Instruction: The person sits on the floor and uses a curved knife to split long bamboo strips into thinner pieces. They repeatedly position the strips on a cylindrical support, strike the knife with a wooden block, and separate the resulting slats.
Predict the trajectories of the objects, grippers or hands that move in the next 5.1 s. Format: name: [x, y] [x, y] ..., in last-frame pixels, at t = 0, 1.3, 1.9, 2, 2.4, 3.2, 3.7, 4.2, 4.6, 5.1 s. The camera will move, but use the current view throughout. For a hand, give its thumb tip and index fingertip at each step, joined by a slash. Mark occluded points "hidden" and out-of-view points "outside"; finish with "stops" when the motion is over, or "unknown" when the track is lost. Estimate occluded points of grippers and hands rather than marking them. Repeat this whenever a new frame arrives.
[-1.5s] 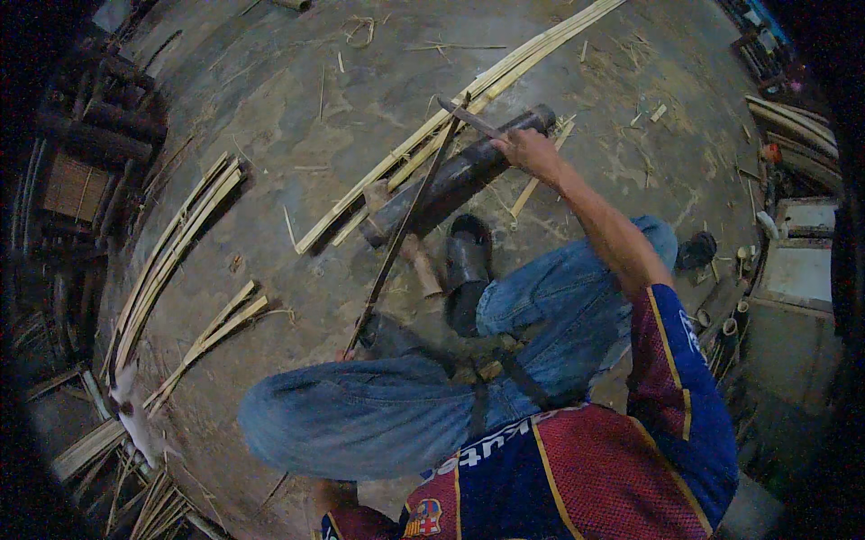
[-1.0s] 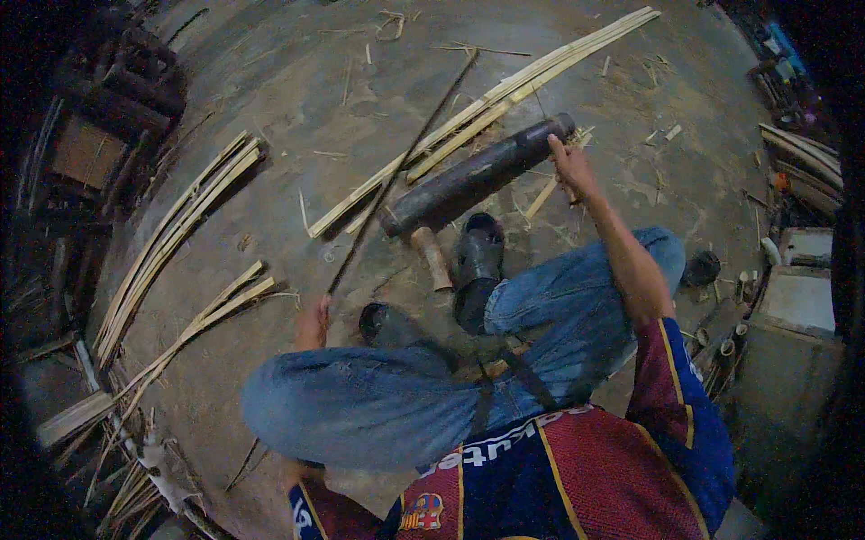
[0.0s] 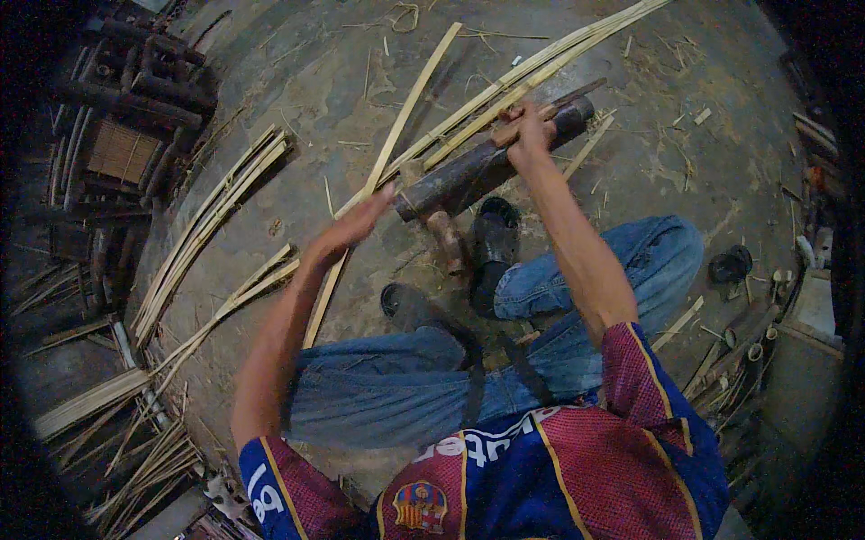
curved knife with wooden handle: [551, 108] [430, 183] [421, 192] [426, 182] [489, 141] [456, 167] [459, 184] [410, 218] [404, 223] [393, 232]
thin bamboo sliver: hidden [405, 221] [411, 222] [409, 222] [430, 213] [433, 223] [409, 215] [351, 213] [349, 211] [330, 218]
left hand: [392, 191]/[389, 189] [406, 223]/[409, 235] [411, 224]/[411, 232] [410, 223]/[410, 231] [425, 216]/[422, 215] [423, 228]/[433, 214] [403, 208]/[373, 187] [328, 198]/[357, 194] [318, 194]/[356, 184] [290, 187]/[321, 185]
right hand: [523, 99]/[521, 109] [452, 217]/[463, 218] [440, 227]/[452, 224] [445, 221]/[457, 224] [471, 170]/[475, 177] [453, 213]/[456, 212] [453, 229]/[455, 222] [427, 267]/[428, 259] [429, 271]/[425, 260] [435, 276]/[432, 270]

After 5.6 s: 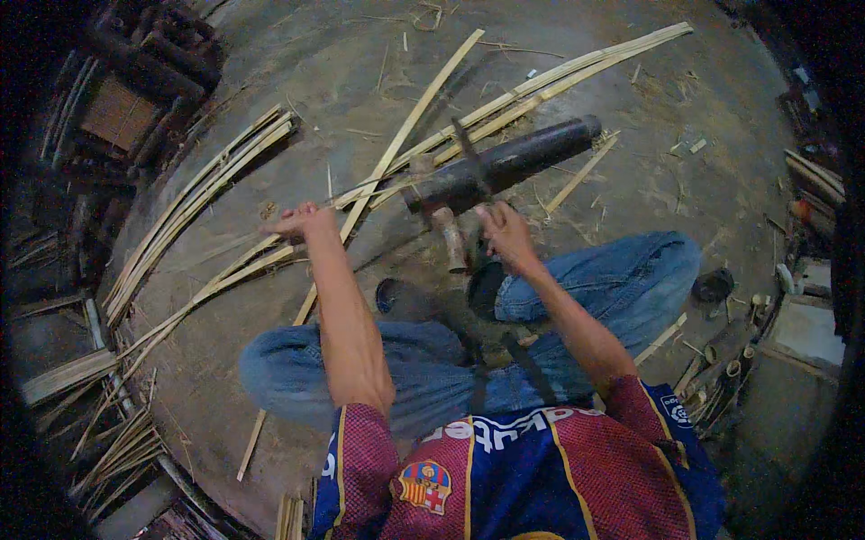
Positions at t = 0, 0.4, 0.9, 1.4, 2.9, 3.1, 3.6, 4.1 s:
curved knife with wooden handle: [476, 167] [426, 184] [428, 187] [429, 185] [434, 191] [430, 170] [423, 180] hidden
thin bamboo sliver: [300, 216] [304, 242] [308, 246] [310, 246] [304, 260] [303, 261] [299, 261] [359, 174]
left hand: [257, 229]/[286, 218] [269, 253]/[297, 245] [271, 252]/[300, 244] [275, 255]/[302, 240] [287, 258]/[309, 243] [287, 259]/[309, 244] [286, 255]/[309, 244] [329, 123]/[351, 147]
right hand: [479, 212]/[486, 215] [446, 221]/[457, 221] [439, 214]/[450, 211] [441, 213]/[446, 218] [440, 215]/[453, 211] [439, 213]/[452, 210] [441, 219]/[453, 219] [556, 171]/[563, 178]

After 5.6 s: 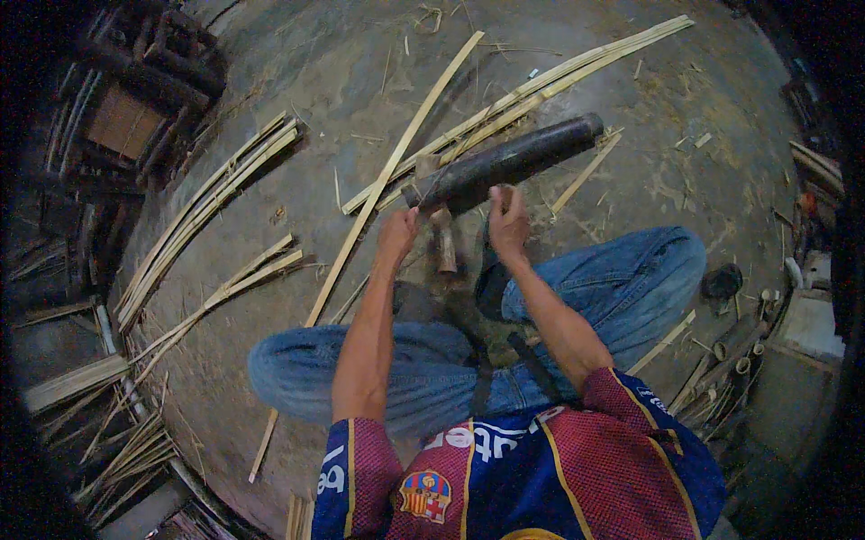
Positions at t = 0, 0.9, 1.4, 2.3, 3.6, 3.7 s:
curved knife with wooden handle: hidden [581, 181] [581, 181] [566, 182] [528, 161] [521, 165]
long flat bamboo strip: [351, 238] [351, 238] [351, 238] [352, 237] [422, 230] [421, 231]
thin bamboo sliver: [404, 220] [414, 198] hidden hidden hidden hidden
left hand: [417, 209]/[414, 225] [477, 217]/[466, 212] [473, 190]/[477, 167] [355, 253]/[341, 250] [415, 239]/[405, 264] [415, 238]/[405, 264]
right hand: [496, 190]/[507, 187] [490, 190]/[484, 180] [536, 163]/[527, 161] [541, 204]/[557, 205] [528, 186]/[542, 195] [520, 193]/[533, 201]

